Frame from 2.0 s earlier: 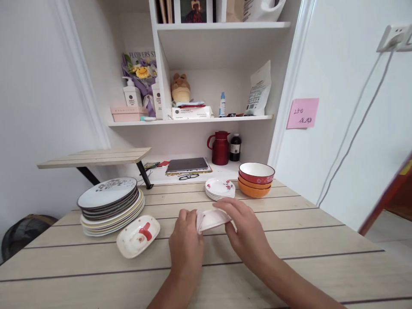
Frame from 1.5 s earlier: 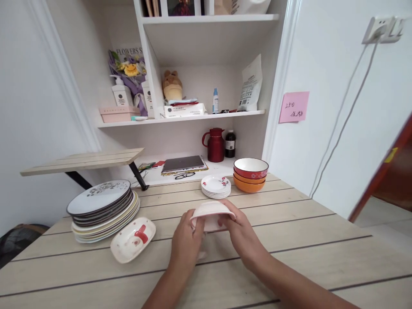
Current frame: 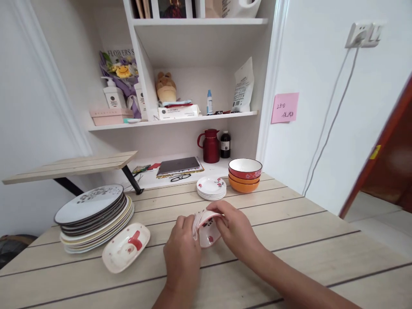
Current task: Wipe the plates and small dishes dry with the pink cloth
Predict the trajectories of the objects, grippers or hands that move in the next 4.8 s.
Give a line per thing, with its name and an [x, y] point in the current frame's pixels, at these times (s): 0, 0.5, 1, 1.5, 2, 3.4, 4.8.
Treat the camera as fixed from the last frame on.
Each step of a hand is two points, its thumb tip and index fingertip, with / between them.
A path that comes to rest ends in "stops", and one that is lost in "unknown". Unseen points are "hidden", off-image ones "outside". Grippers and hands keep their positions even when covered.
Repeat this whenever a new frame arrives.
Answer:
pink square cartoon dish: [209, 230] [207, 231] [209, 231] [209, 227] [207, 222] [206, 224] [211, 225]
pink cloth: [197, 225] [193, 219] [194, 217] [182, 220] [185, 218] [185, 223] [188, 221]
left hand: [190, 230]/[196, 219] [193, 219]/[193, 213] [186, 219]/[194, 211] [190, 218]/[190, 223] [190, 216]/[178, 197] [198, 215]/[198, 215] [202, 217]/[198, 213]
right hand: [220, 220]/[208, 213] [212, 219]/[206, 223] [212, 218]/[207, 220] [214, 217]/[208, 214] [216, 212]/[209, 212] [213, 220]/[207, 214] [216, 212]/[211, 215]

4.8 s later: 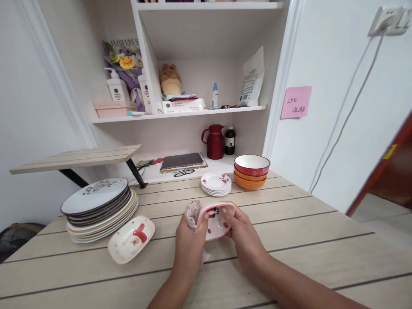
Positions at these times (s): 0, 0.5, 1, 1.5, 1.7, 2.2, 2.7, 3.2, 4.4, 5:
pink square cartoon dish: [216, 221] [212, 222] [213, 225] [215, 228] [224, 241] [212, 221] [214, 223] [213, 234] [226, 211] [216, 180]
pink cloth: [192, 215] [190, 220] [189, 218] [210, 220] [220, 221] [221, 228] [220, 227] [210, 231] [196, 226] [194, 221]
left hand: [207, 212]/[202, 208] [204, 213]/[207, 226] [202, 213]/[195, 211] unknown
right hand: [221, 207]/[216, 210] [213, 215]/[207, 208] [215, 211]/[207, 205] [217, 208]/[206, 210] [217, 207]/[209, 212] [221, 204]/[209, 209] [219, 208]/[212, 209] [214, 211]/[205, 212] [230, 199]/[227, 196] [224, 171]/[227, 170]

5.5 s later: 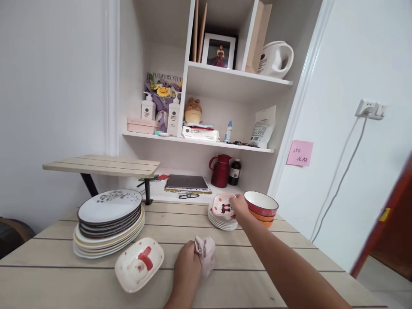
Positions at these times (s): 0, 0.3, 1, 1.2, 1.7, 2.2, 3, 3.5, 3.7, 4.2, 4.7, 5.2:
cream dish with red pattern: [139, 264] [139, 264] [139, 264] [139, 264] [139, 264] [139, 264] [142, 265] [205, 233] [221, 249] [223, 244] [223, 251] [223, 253]

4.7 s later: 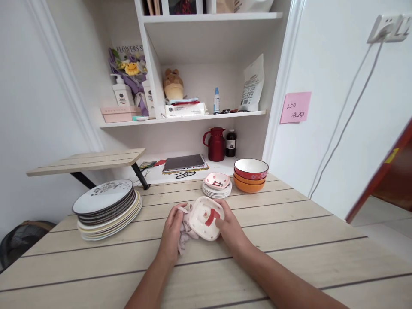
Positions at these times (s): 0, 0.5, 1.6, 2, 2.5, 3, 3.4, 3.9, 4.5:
cream dish with red pattern: [206, 218] [207, 220] [210, 216] [206, 221] [210, 219] [210, 217] [212, 226] [210, 229] [208, 225]
pink cloth: [186, 226] [192, 226] [189, 231] [169, 212] [211, 219] [199, 215] [200, 218] [198, 218] [201, 214]
left hand: [184, 210]/[187, 205] [195, 217]/[196, 219] [186, 209]/[189, 214] [164, 208]/[163, 203] [210, 230]/[217, 219] [218, 239]/[223, 222] [215, 252]/[220, 234] [214, 239]/[217, 236] [199, 224]/[204, 224]
right hand: [217, 224]/[211, 204] [215, 222]/[209, 205] [219, 202]/[204, 205] [212, 207]/[204, 208] [216, 204]/[204, 209] [219, 203]/[202, 210] [215, 203]/[200, 214] [214, 204]/[200, 216] [214, 206]/[207, 209]

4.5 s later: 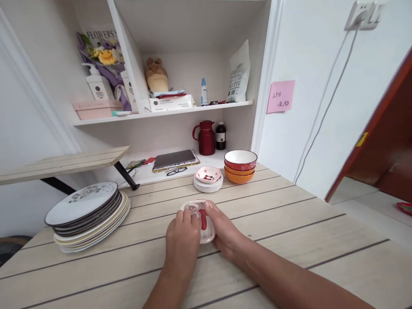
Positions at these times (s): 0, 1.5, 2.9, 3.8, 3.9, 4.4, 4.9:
cream dish with red pattern: [200, 221] [201, 223] [200, 225] [197, 216] [199, 215] stops
pink cloth: [192, 210] [197, 220] [187, 218] [190, 220] [190, 219] stops
left hand: [190, 221]/[196, 220] [206, 232]/[204, 240] [186, 215]/[176, 203] [183, 217]/[184, 214] [182, 220]/[182, 211] [190, 219]/[186, 213] [190, 217]/[190, 212]
right hand: [204, 201]/[198, 205] [201, 204]/[197, 210] [205, 221]/[193, 208] [202, 208]/[194, 201] [205, 208]/[196, 203] [205, 214]/[197, 213] [202, 206]/[198, 208]

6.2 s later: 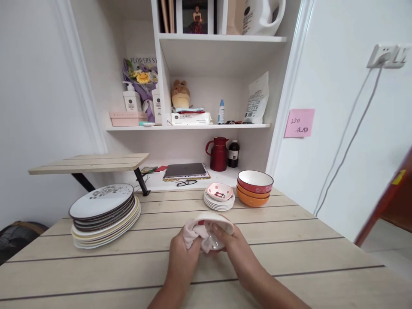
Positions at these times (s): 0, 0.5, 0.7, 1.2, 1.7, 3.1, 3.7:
cream dish with red pattern: [213, 232] [212, 235] [210, 229] [212, 227] [212, 228] [207, 236] [219, 246]
pink cloth: [198, 235] [196, 235] [191, 233] [195, 236] [192, 231] [192, 227] [205, 237]
left hand: [200, 233]/[201, 229] [192, 241]/[198, 232] [193, 236]/[191, 223] [191, 239]/[193, 230] [193, 236]/[190, 224] [193, 228]/[189, 220] [199, 236]/[201, 236]
right hand: [214, 225]/[205, 222] [225, 239]/[211, 233] [217, 230]/[210, 231] [220, 228]/[212, 220] [220, 234]/[210, 229] [210, 226]/[207, 223] [220, 241]/[214, 241]

